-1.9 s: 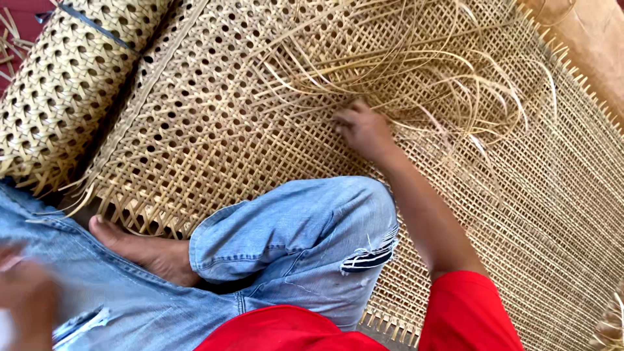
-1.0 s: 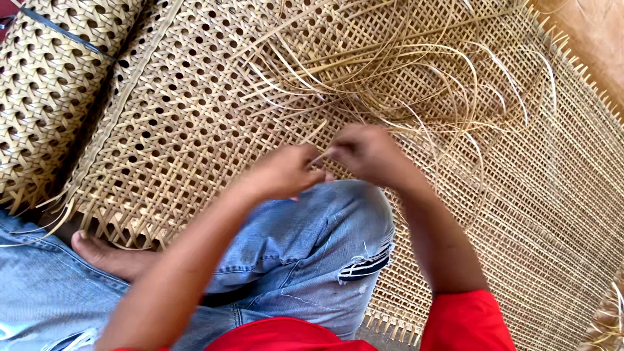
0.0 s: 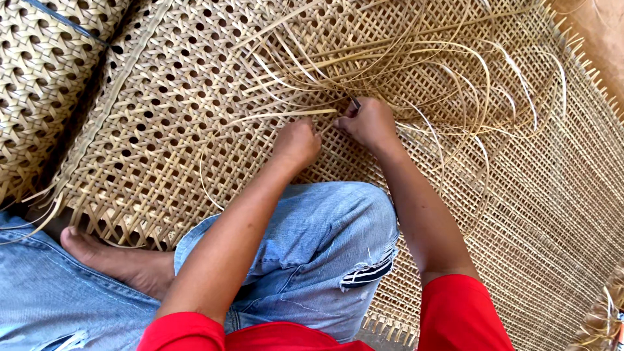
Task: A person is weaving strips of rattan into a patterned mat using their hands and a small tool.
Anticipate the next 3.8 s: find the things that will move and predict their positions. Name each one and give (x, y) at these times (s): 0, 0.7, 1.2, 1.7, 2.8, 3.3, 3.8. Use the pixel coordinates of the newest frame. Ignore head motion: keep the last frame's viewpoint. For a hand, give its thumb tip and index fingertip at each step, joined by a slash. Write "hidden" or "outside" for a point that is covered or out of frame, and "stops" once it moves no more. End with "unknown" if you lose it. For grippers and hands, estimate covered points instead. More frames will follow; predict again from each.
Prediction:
small red-handled tool: (355, 104) (416, 125) (420, 101) hidden (424, 128) (429, 127) (431, 112)
left hand: (318, 138)/(313, 139) (328, 132)/(325, 143) (336, 128)/(334, 136) (335, 136)/(331, 122) (341, 126)/(340, 140) (345, 123)/(341, 134) (344, 122)/(339, 134)
right hand: (339, 123)/(348, 121) (356, 114)/(367, 112) (353, 112)/(364, 109) (357, 104)/(361, 102) (353, 116)/(374, 119) (367, 116)/(377, 115) (377, 107)/(378, 106)

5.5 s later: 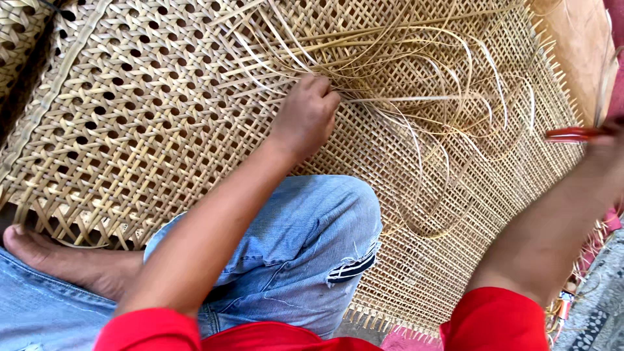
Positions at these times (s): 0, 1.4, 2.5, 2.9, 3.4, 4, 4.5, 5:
small red-handled tool: (577, 135) hidden (389, 123) (357, 106) (376, 124) (304, 147) (334, 154) (402, 171)
single thin rattan strip: (409, 98) (439, 82) (439, 82) (439, 82) (439, 82) (439, 82) (439, 82) (359, 96)
bunch of loose rattan strips: (371, 47) (360, 37) (349, 33) (358, 49) stops
left hand: (330, 106)/(334, 105) (340, 93)/(348, 59) (326, 91)/(336, 95) (324, 113)/(336, 102) (283, 162)/(283, 125) (222, 179)/(214, 143) (217, 182)/(210, 148) (328, 205)/(331, 175)
right hand: (607, 118)/(622, 122) (344, 98)/(340, 102) (338, 110)/(347, 104) (347, 103)/(347, 100) (320, 113)/(328, 105) (323, 114)/(324, 104) (287, 117)/(271, 103) (381, 150)/(383, 153)

